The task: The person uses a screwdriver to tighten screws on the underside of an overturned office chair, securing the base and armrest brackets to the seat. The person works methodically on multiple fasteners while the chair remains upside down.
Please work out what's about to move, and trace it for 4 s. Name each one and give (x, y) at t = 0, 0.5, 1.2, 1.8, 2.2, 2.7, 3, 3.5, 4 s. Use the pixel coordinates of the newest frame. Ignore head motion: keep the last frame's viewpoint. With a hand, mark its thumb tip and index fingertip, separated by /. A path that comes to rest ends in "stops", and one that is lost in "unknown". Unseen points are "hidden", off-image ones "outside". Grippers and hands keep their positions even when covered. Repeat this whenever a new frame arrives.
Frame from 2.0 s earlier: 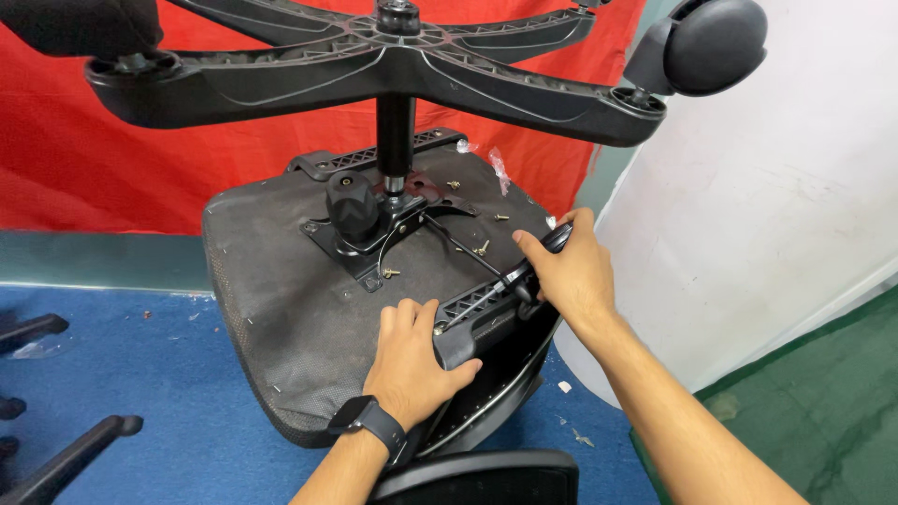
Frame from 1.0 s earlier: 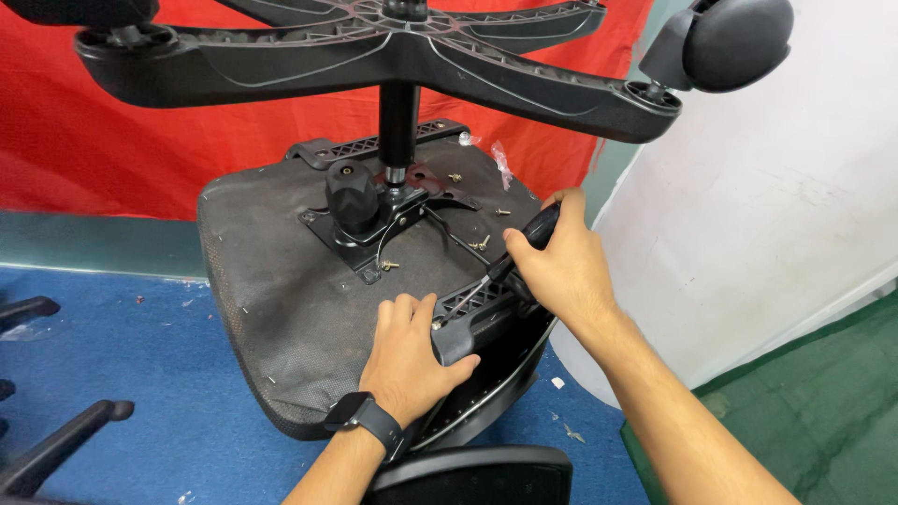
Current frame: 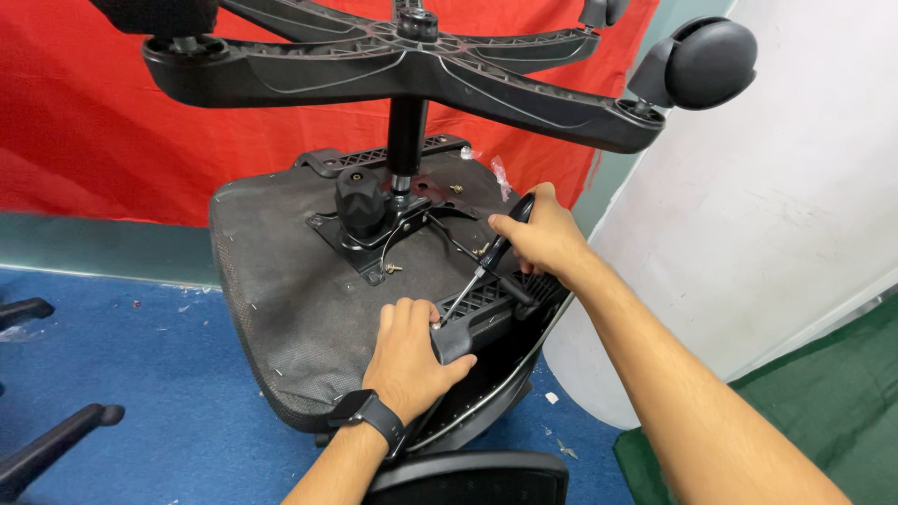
black-handled screwdriver: (494, 254) (488, 256) (510, 277) (536, 276) (496, 282) (469, 312) (466, 312) (466, 313) (451, 291)
brass-colored screw: (436, 325) (436, 325) (436, 325) (419, 313) (408, 305) (394, 295) (406, 303) stops
left hand: (467, 362)/(435, 319) (469, 362)/(440, 318) (473, 360)/(435, 315) (449, 329)/(432, 330) (453, 323)/(436, 325) (413, 298)/(400, 299) (406, 314)/(406, 295) (406, 320)/(403, 293) (408, 310)/(401, 298)
right hand: (494, 222)/(530, 204) (486, 227)/(514, 203) (525, 241)/(558, 247) (579, 243)/(592, 266) (529, 293)/(542, 306) (493, 328)/(491, 321) (485, 326)/(485, 319) (473, 333)/(481, 318) (479, 314)/(470, 310)

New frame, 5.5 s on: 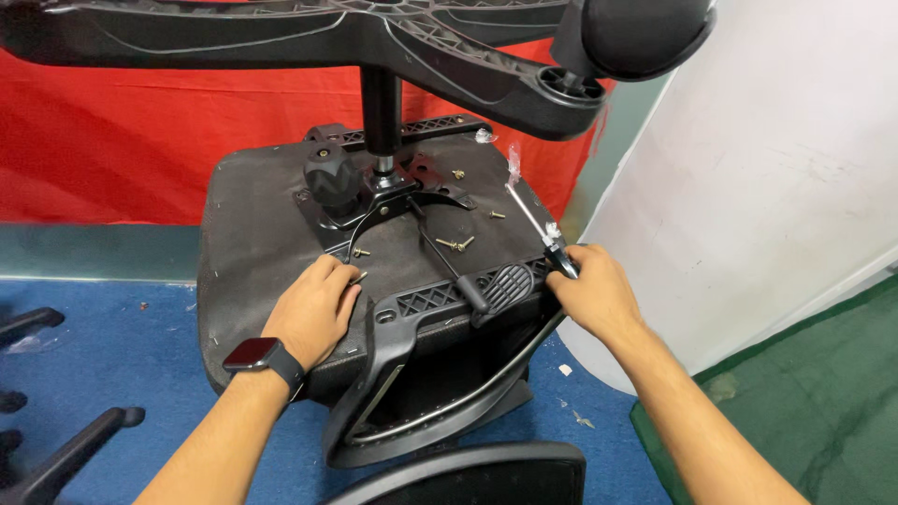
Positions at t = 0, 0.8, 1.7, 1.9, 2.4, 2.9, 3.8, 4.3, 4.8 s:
black-handled screwdriver: (549, 238) (522, 270) (501, 292) (491, 308) (475, 317) (450, 322) (479, 293) (476, 293) (456, 299)
black office chair: (386, 236) (389, 240) (389, 248) (393, 246) (396, 244) (401, 242) stops
brass-colored screw: (358, 278) (346, 270) (361, 315) (348, 311) (284, 280) (342, 255) hidden hidden hidden
left hand: (356, 289)/(356, 274) (338, 291)/(335, 273) (360, 324)/(359, 313) (346, 318)/(344, 307) (288, 287)/(286, 282) (342, 260)/(331, 256) (465, 331)/(457, 332) (448, 314)/(455, 310) (451, 326)/(445, 307)
right hand: (554, 272)/(557, 257) (525, 305)/(554, 269) (516, 330)/(539, 305) (515, 342)/(536, 320) (496, 356)/(506, 327) (471, 361)/(484, 329) (472, 332)/(473, 325) (475, 328)/(481, 326) (483, 335)/(474, 317)

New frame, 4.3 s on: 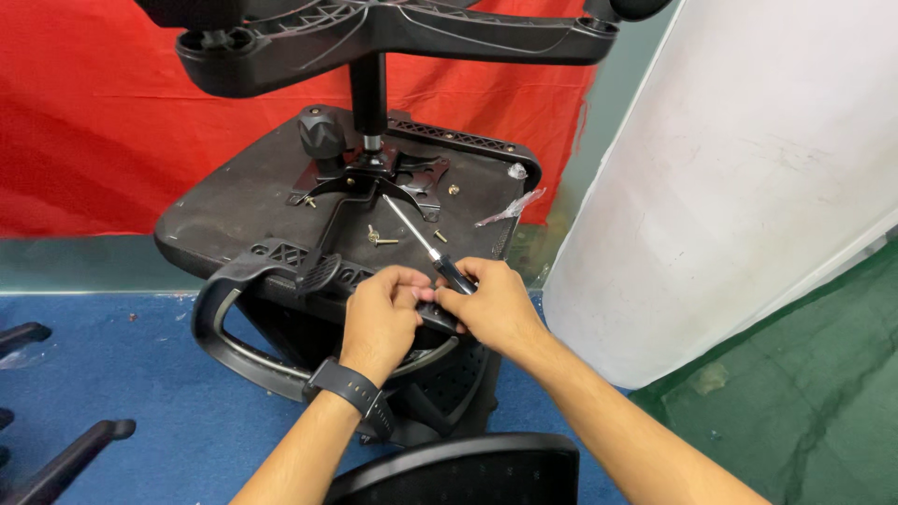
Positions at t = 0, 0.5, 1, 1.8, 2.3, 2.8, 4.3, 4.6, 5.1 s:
black-handled screwdriver: (439, 261) (420, 266) (415, 277) (416, 279) (422, 273) (413, 277) (466, 219) (501, 220) (463, 263)
left hand: (413, 282)/(421, 279) (417, 294)/(413, 278) (425, 294)/(405, 283) (423, 292)/(426, 313) (417, 296)/(416, 314) (419, 296)/(419, 315) (414, 291)/(418, 306) (413, 291)/(417, 308) (419, 293)/(419, 314)
right hand: (438, 294)/(445, 293) (445, 299)/(438, 284) (446, 306)/(443, 294) (442, 304)/(447, 289) (449, 301)/(450, 286) (431, 308)/(435, 283) (483, 204)/(499, 169) (507, 190)/(524, 120) (444, 277)/(449, 258)

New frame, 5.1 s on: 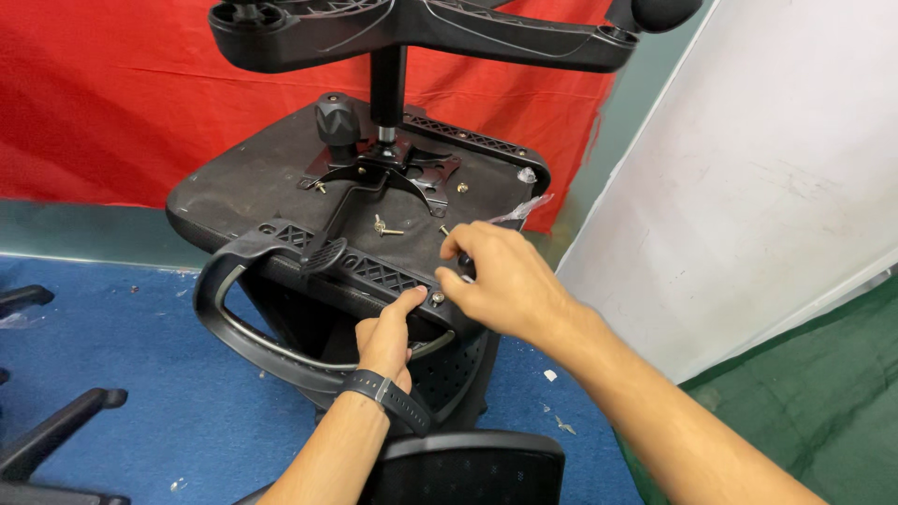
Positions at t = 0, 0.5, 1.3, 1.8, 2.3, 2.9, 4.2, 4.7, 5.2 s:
right hand: (447, 274)/(454, 256) (433, 299)/(442, 291) (433, 306)/(446, 295) (430, 313)/(446, 284) (432, 300)/(445, 280) (430, 297)/(446, 288) (434, 297)/(439, 274) (420, 293)/(450, 284) (435, 291)/(435, 286)

